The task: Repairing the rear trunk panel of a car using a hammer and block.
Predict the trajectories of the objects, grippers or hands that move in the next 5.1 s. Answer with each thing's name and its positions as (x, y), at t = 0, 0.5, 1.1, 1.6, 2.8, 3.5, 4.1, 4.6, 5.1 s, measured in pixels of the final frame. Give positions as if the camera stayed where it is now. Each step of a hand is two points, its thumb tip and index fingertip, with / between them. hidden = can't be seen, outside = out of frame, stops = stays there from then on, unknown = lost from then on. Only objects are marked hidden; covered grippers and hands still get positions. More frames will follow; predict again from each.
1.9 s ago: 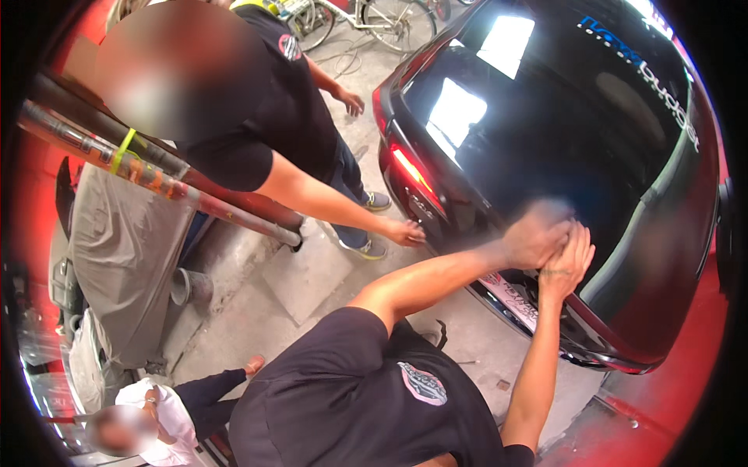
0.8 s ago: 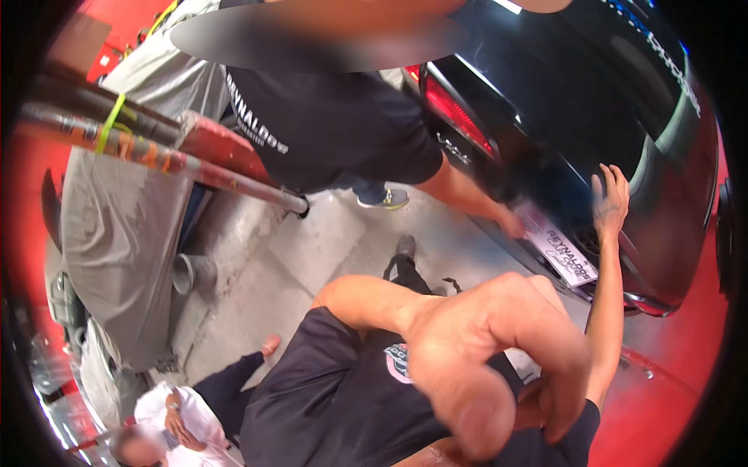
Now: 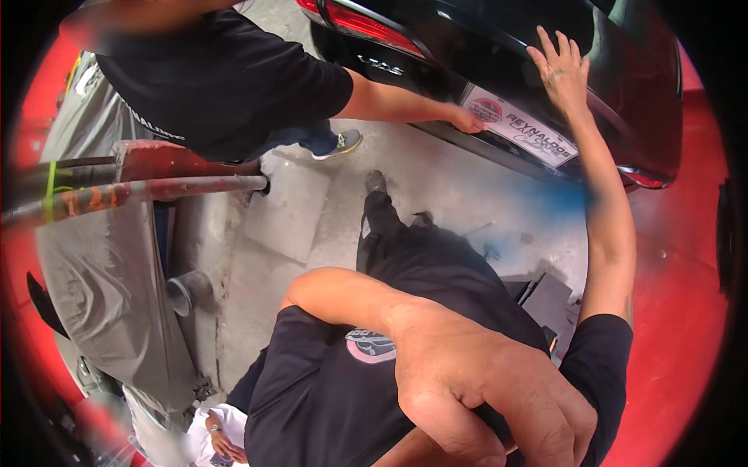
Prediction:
left hand: (487, 466)/outside outside (140, 402)/(125, 385) (298, 49)/(305, 45) outside outside outside outside unknown
right hand: (531, 52)/(540, 29) (534, 57)/(539, 32) (546, 65)/(558, 48) (540, 53)/(560, 48) outside outside outside unknown

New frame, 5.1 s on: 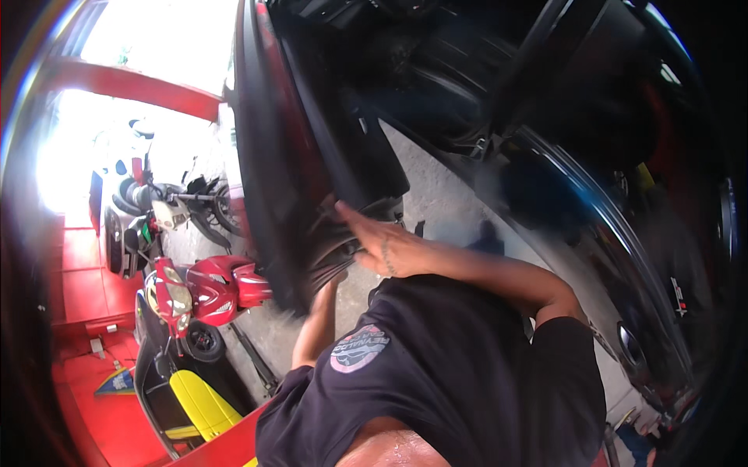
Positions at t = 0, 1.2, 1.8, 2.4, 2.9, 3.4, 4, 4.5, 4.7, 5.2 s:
black car's driver door: (310, 163) (298, 171) (298, 171) (298, 171) (298, 171) (305, 174) (298, 136) (417, 73) stops
left hand: (352, 246)/(342, 229) (386, 155)/(387, 156) (405, 101)/(400, 101) (419, 169)/(420, 164) (359, 284)/(361, 288) (295, 280)/(295, 275) (367, 248)/(358, 242) (487, 213)/(489, 195) (488, 241)/(493, 239) (609, 367)/(611, 371)
right hand: (359, 248)/(346, 199) (438, 81)/(440, 68) (436, 94)/(437, 72) (441, 93)/(439, 73) (407, 161)/(409, 147) (474, 249)/(476, 241) (524, 291)/(525, 283) (555, 309)/(558, 301) (538, 317)/(542, 312) (522, 355)/(522, 354)

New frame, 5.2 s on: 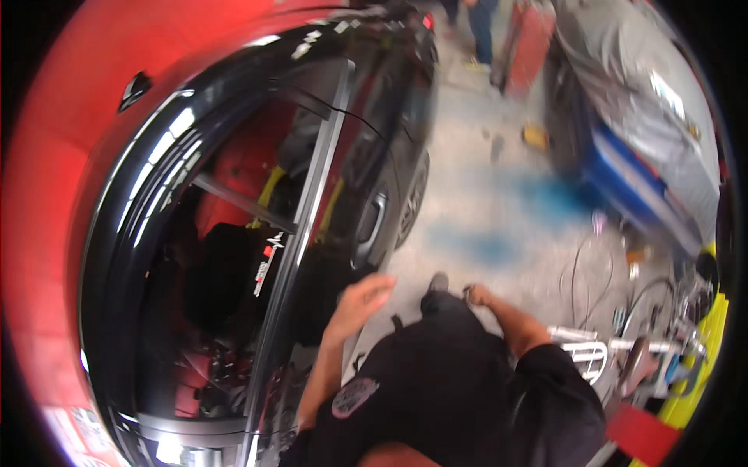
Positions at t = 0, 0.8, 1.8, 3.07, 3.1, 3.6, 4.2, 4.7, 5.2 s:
left hand: (385, 297)/(391, 284) (578, 32)/(614, 54) (610, 0)/(607, 1) outside outside (569, 3)/(569, 4) (504, 105)/(503, 111) (505, 126)/(507, 129) (545, 120)/(542, 124)
right hand: (460, 296)/(462, 292) (505, 270)/(507, 269) (570, 193)/(568, 195) (572, 122)/(570, 128) (573, 122)/(570, 126) (567, 91)/(564, 97) (556, 86)/(552, 86) (531, 67)/(527, 71) (540, 75)/(535, 78)

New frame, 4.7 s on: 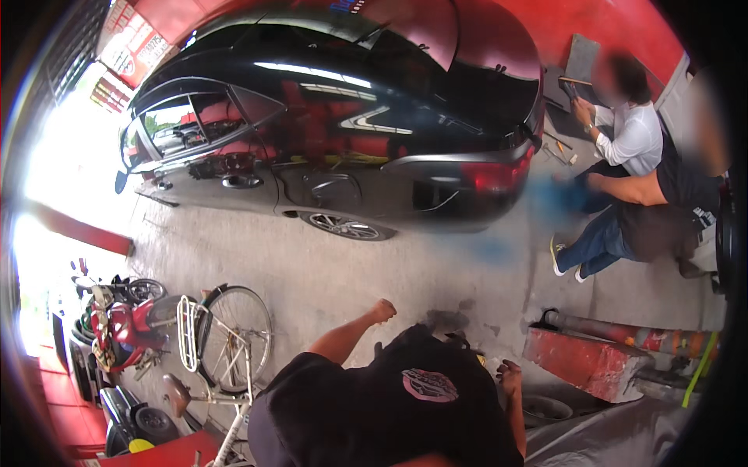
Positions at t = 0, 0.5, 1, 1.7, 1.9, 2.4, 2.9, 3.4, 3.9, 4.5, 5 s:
left hand: (396, 314)/(396, 317) (401, 367)/(404, 364) (408, 376)/(412, 370) (557, 453)/(568, 435) outside unknown
right hand: (503, 369)/(503, 362) (503, 384)/(502, 377) (503, 389)/(497, 384) (507, 373)/(501, 370) (507, 371)/(502, 366) (504, 374)/(502, 368) (502, 382)/(503, 377) (505, 375)/(505, 369) (508, 379)/(509, 373) (507, 385)/(508, 378) (525, 341)/(520, 327)

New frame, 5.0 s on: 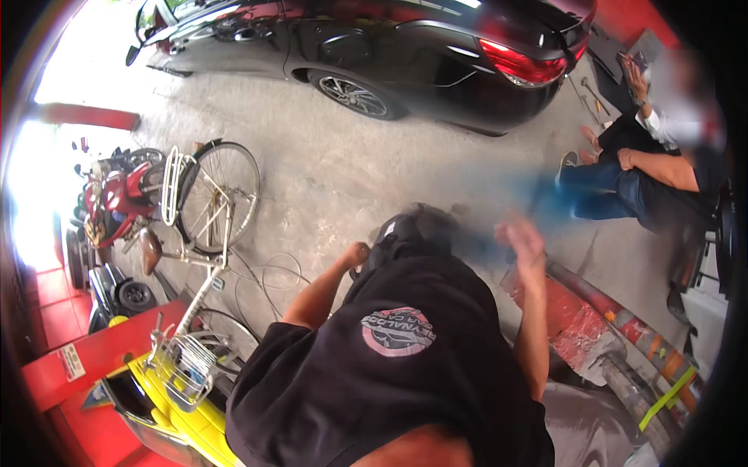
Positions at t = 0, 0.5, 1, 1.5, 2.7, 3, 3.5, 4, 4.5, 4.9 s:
left hand: (368, 254)/(369, 254) (380, 233)/(380, 237) (383, 203)/(384, 206) (427, 196)/(428, 193) (395, 238)/(394, 236) (393, 248)/(390, 249) (403, 239)/(402, 237) (424, 230)/(422, 227) (431, 235)/(429, 234) (394, 244)/(392, 242)
right hand: (511, 234)/(508, 217) outside (480, 188)/(478, 176) (480, 242)/(479, 239) (512, 256)/(510, 255) (507, 270)/(505, 274) (506, 283)/(504, 282) (524, 270)/(518, 269) (529, 273)/(524, 268) (504, 284)/(499, 277)

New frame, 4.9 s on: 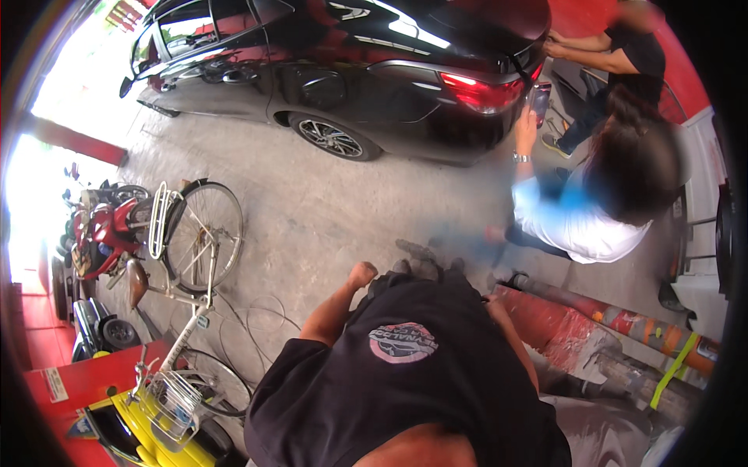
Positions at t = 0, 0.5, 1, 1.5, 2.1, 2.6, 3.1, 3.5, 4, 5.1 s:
left hand: (372, 276)/(371, 274) (376, 278)/(377, 275) (371, 280)/(371, 279) (372, 274)/(374, 273) (370, 266)/(373, 267) (381, 254)/(380, 255) (343, 241)/(343, 241) (314, 244)/(313, 244) (325, 233)/(325, 235) (297, 275)/(299, 280)
right hand: (483, 302)/(478, 297) (479, 303)/(476, 299) (476, 298)/(475, 298) (477, 299)/(473, 294) (474, 273)/(472, 273) (474, 270)/(469, 266) (444, 262)/(440, 260) (415, 270)/(416, 263) (399, 260)/(402, 256) (388, 292)/(389, 291)

